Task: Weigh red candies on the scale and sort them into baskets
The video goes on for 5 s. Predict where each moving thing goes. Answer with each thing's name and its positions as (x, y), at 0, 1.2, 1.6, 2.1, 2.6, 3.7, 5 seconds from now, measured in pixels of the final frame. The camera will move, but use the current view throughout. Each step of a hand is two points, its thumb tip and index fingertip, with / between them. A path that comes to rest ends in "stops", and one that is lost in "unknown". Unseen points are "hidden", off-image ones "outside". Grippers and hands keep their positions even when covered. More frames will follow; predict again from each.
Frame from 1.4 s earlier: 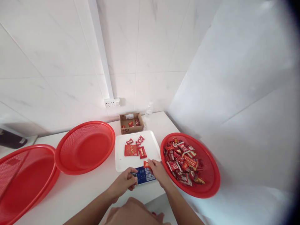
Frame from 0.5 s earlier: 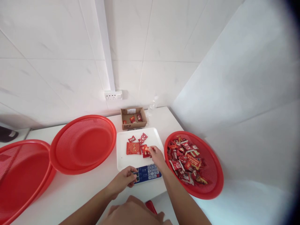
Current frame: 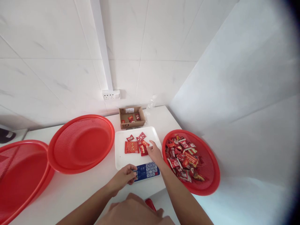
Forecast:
large red snack packet: (132, 147) (132, 147) (132, 147) (132, 147) (134, 145) (98, 144) (98, 144)
red candy with white dots: (142, 136) (142, 136) (142, 136) (142, 136) (142, 136) (142, 136) (86, 153)
left hand: (137, 174)/(137, 171) (94, 173)/(92, 163) (90, 161)/(89, 158) (130, 157)/(128, 143) (136, 150)/(135, 141) (148, 149)/(148, 141) (85, 136)/(82, 134)
right hand: (148, 146)/(148, 141) (172, 179)/(172, 169) (173, 178)/(171, 169) (173, 178)/(172, 170) (173, 177)/(172, 169) (174, 177)/(172, 169) (173, 175)/(171, 167)

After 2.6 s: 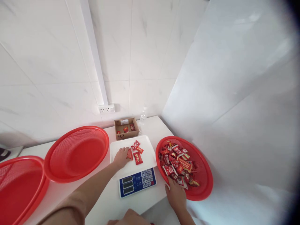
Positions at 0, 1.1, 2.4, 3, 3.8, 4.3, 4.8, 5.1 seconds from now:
small orange-red candy: (140, 150) (141, 151) hidden (70, 159) stops
large red snack packet: (129, 154) (95, 156) stops
red candy with white dots: (136, 144) (137, 144) (82, 162) stops
square red candy with white print: hidden hidden hidden hidden (152, 158) (137, 158) stops
dark red wrapped candy: hidden hidden hidden hidden (147, 165) (123, 166) (141, 186) (163, 178)
left hand: (131, 159)/(130, 150) (142, 157)/(143, 149) (82, 147)/(80, 145) (119, 171)/(118, 162) (152, 178)/(146, 160) (126, 163)/(126, 165) (147, 193)/(144, 187) (147, 176)/(147, 170)
right hand: (169, 184)/(168, 177) (170, 184)/(167, 176) (167, 181)/(166, 174) (169, 171)/(171, 161) (148, 157)/(151, 156) (140, 159)/(144, 153) (142, 187)/(142, 185) (163, 173)/(161, 171)

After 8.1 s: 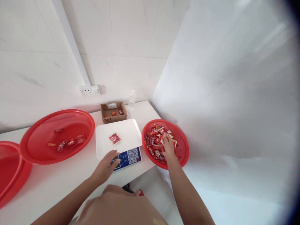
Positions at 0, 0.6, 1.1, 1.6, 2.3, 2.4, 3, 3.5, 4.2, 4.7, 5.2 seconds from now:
red candy with white label: (163, 141) (110, 157) (105, 143) (100, 141) (105, 141) stops
red candy with white dots: hidden (129, 147) (121, 137) (121, 137) (125, 136) stops
small red wrapped candy: hidden (126, 152) (129, 146) (128, 146) (130, 142) (142, 140) hidden hidden hidden hidden hidden
red candy with white circle: hidden hidden hidden hidden hidden hidden hidden hidden (163, 142) (127, 145) (120, 156)
left hand: (120, 159)/(121, 154) (115, 153)/(115, 154) (109, 149)/(111, 145) (115, 145)/(117, 137) (114, 145)/(114, 137) (111, 148)/(111, 139) (113, 158)/(115, 150) (115, 158)/(116, 151) (113, 160)/(114, 153) (113, 163)/(114, 156) (122, 154)/(125, 153)
right hand: (163, 136)/(162, 134) (126, 146)/(129, 141) (128, 144)/(128, 136) (127, 142)/(125, 137) (129, 142)/(126, 135) (140, 140)/(138, 134) (154, 144)/(158, 137) (160, 144)/(158, 143) (163, 139)/(163, 144) (127, 145)/(126, 145) (123, 154)/(121, 155)

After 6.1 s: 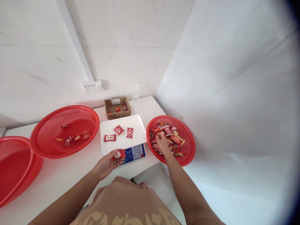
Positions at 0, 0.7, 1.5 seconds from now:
red candy with white circle: (120, 154) (116, 156) (123, 162)
small orange-red candy: hidden (164, 138) (124, 142)
left hand: (118, 150)/(121, 151) (115, 153)/(117, 154) (126, 161)/(125, 161)
right hand: (157, 137)/(156, 135) (163, 137)/(162, 138) (131, 156)/(130, 156)

